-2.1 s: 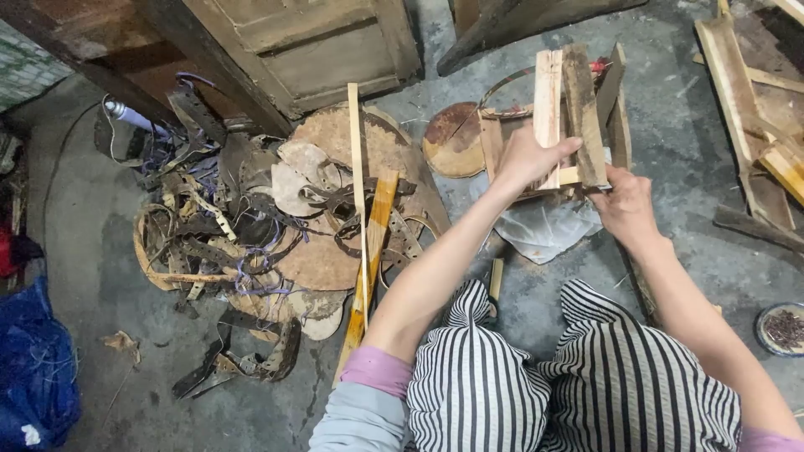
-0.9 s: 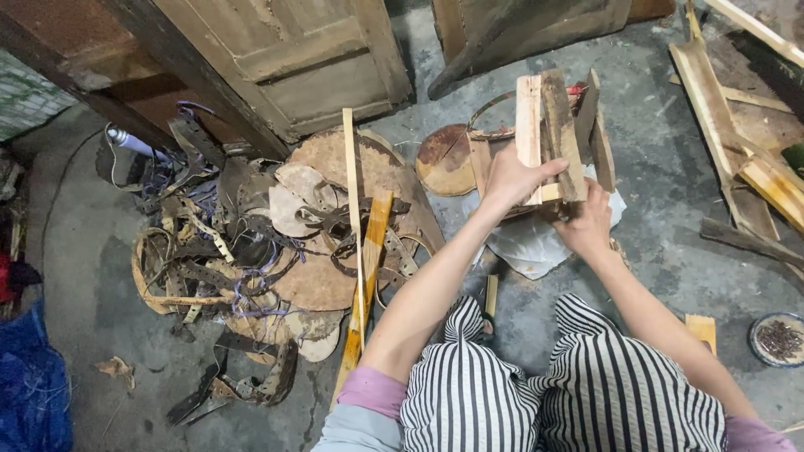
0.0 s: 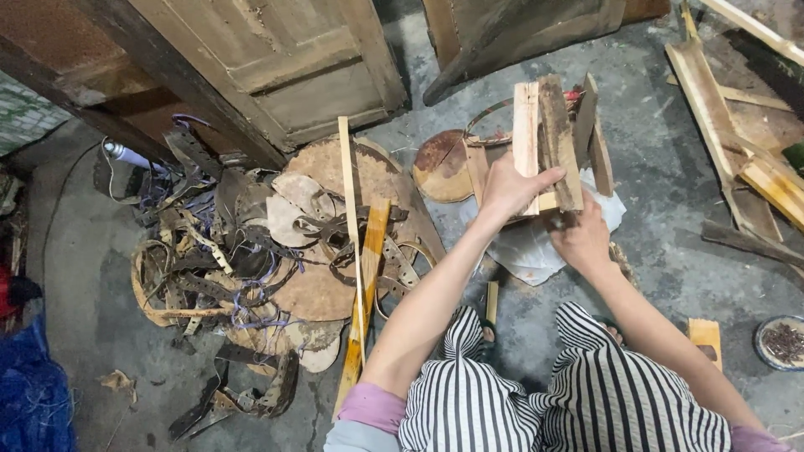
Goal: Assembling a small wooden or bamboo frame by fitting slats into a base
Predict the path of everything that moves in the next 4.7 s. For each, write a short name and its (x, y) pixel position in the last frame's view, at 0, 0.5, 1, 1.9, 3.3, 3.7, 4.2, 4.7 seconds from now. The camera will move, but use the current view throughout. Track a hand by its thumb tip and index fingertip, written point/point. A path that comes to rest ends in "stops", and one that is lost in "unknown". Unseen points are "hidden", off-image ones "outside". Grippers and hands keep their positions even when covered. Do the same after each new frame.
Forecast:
pale wooden slat: (526, 146) (526, 148) (526, 147) (522, 148) (507, 145) (509, 147) stops
dark weathered wooden slat: (560, 142) (560, 144) (559, 143) (556, 144) (542, 141) stops
left hand: (570, 178)/(532, 170) (563, 177)/(527, 169) (562, 174)/(528, 167) (557, 175)/(527, 174) (537, 169)/(513, 172) (533, 161)/(509, 165) stops
right hand: (554, 228)/(571, 204) (540, 231)/(560, 208) (543, 229)/(554, 219) (543, 230)/(563, 216) (560, 210)/(562, 203) (569, 200)/(564, 190) (552, 204)/(565, 187) (553, 202)/(563, 194)

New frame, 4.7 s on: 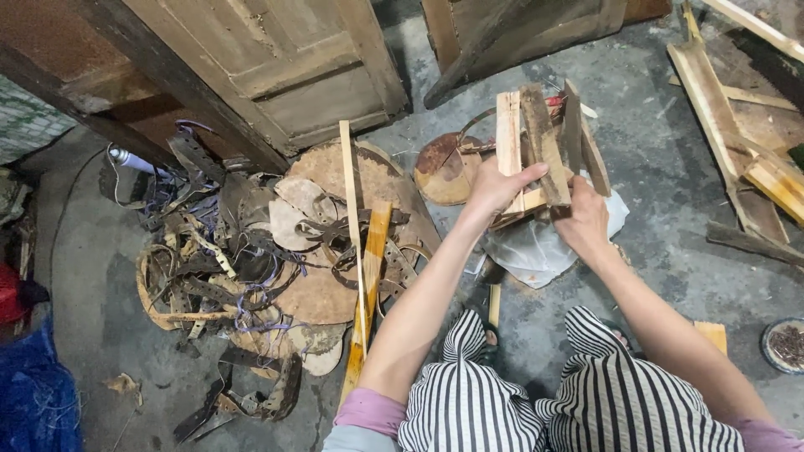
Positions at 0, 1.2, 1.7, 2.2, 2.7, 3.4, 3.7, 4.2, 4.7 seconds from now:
right hand: (551, 202)/(562, 194) (539, 213)/(548, 185) (543, 209)/(556, 181) (537, 209)/(553, 188) (537, 212)/(548, 194) (559, 227)/(566, 196) (540, 231)/(563, 174) (535, 224)/(557, 201) (578, 221)/(587, 194)

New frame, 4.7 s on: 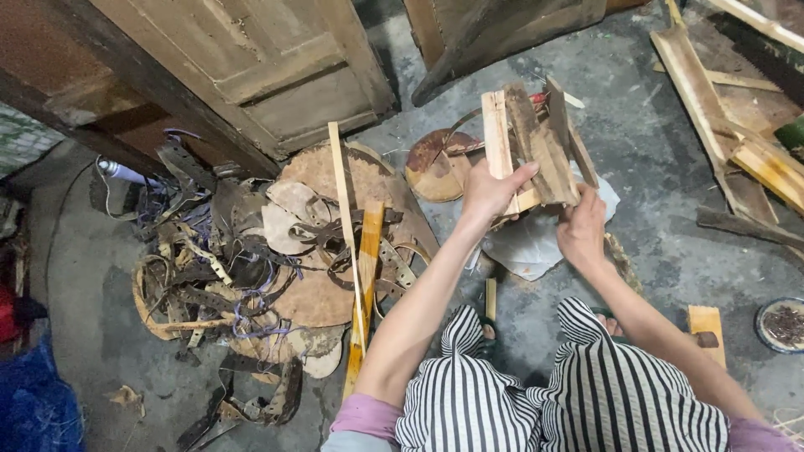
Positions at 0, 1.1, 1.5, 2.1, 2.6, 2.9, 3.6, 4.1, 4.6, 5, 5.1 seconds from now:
left hand: (536, 160)/(508, 166) (534, 166)/(509, 170) (536, 161)/(510, 168) (529, 162)/(504, 168) (525, 164)/(502, 170) (528, 157)/(504, 164) (528, 158)/(504, 166) (506, 155)/(485, 163) (527, 167)/(503, 173) stops
right hand: (570, 213)/(578, 186) (572, 198)/(579, 187) (562, 216)/(570, 195) (543, 217)/(558, 184) (547, 229)/(554, 194) (517, 230)/(546, 168) (522, 223)/(551, 166) (525, 225)/(536, 179) (546, 183)/(538, 175) (553, 199)/(548, 183) (555, 204)/(555, 195)

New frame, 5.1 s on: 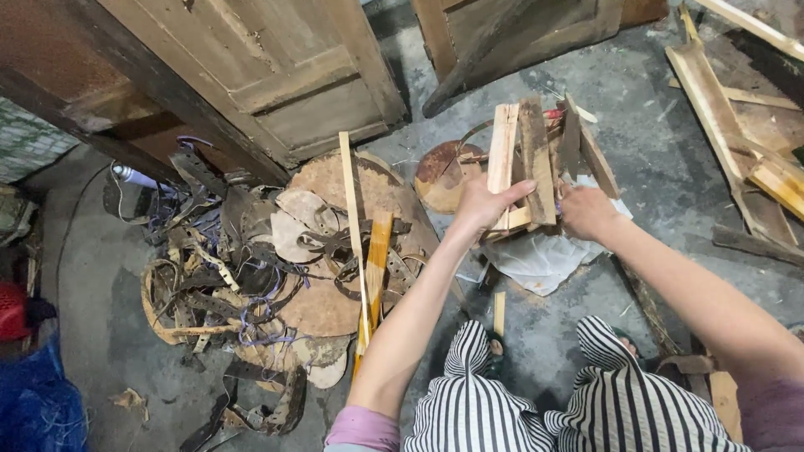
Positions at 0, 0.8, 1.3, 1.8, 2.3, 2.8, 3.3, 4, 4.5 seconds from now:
thin tan wooden slat: (557, 177) (563, 163) (568, 163) (566, 154) (568, 157) hidden hidden hidden (581, 169)
left hand: (532, 177)/(508, 184) (533, 183)/(510, 188) (533, 183)/(508, 187) (534, 182)/(509, 185) (533, 180)/(510, 185) (540, 181)/(514, 185) (547, 187)/(520, 193) (541, 189)/(515, 196) (542, 182)/(516, 189)
right hand: (563, 217)/(563, 208) (565, 215)/(563, 190) (564, 221)/(565, 204) (570, 223)/(567, 195) (566, 219)/(573, 204) (557, 188)/(560, 182) (534, 185)/(537, 167) (548, 188)/(551, 175) (559, 195)/(554, 173)

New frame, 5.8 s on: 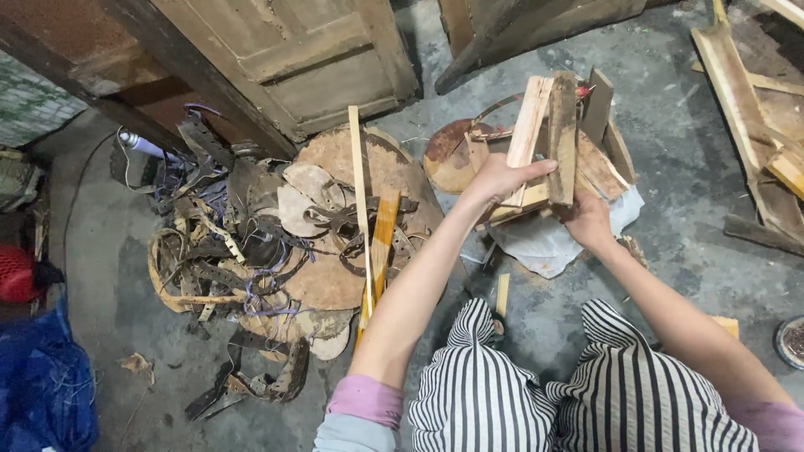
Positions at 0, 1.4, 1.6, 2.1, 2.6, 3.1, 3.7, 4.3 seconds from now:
pale wooden slat: (525, 138) (541, 143) (539, 142) (551, 148) stops
dark weathered wooden slat: (563, 138) (578, 139) (578, 139) (589, 143) stops
left hand: (553, 168)/(523, 173) (568, 171)/(557, 163) (568, 171)/(558, 161) (475, 177)/(471, 162) (512, 237)/(490, 217) (514, 226)/(493, 215) (513, 225)/(501, 220) (514, 242)/(487, 236)
right hand: (547, 203)/(556, 198) (550, 207)/(555, 215) (554, 207)/(561, 214) (558, 209)/(562, 212) (558, 209)/(563, 213) (557, 214)/(562, 217) (553, 219)/(559, 223) (547, 218)/(555, 222)

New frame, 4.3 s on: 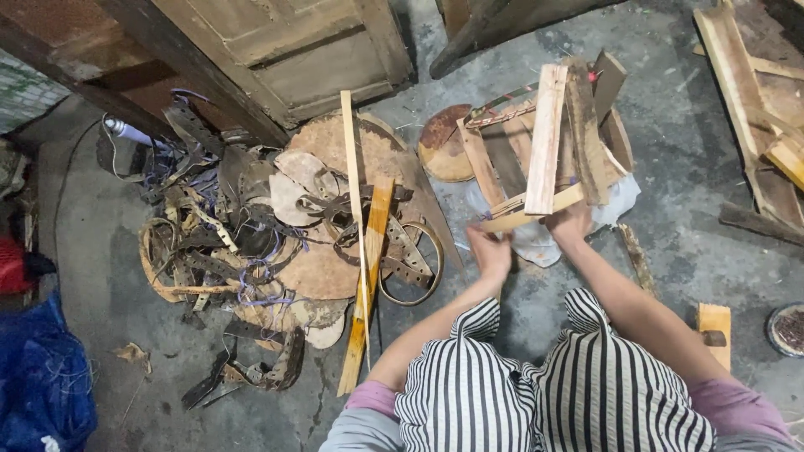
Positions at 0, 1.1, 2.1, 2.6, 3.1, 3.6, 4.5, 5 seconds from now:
left hand: (513, 231)/(485, 225) (525, 215)/(533, 207) (514, 234)/(525, 208) (524, 232)/(542, 195) (530, 232)/(544, 197) (541, 231)/(541, 193) (535, 214)/(541, 199) (538, 214)/(537, 209)
right hand: (546, 206)/(554, 210) (560, 206)/(569, 211) (571, 200)/(563, 212) (580, 198)/(583, 202) (555, 201)/(570, 196) (556, 207)/(555, 207) (564, 221)/(555, 205) (561, 212)/(555, 201)

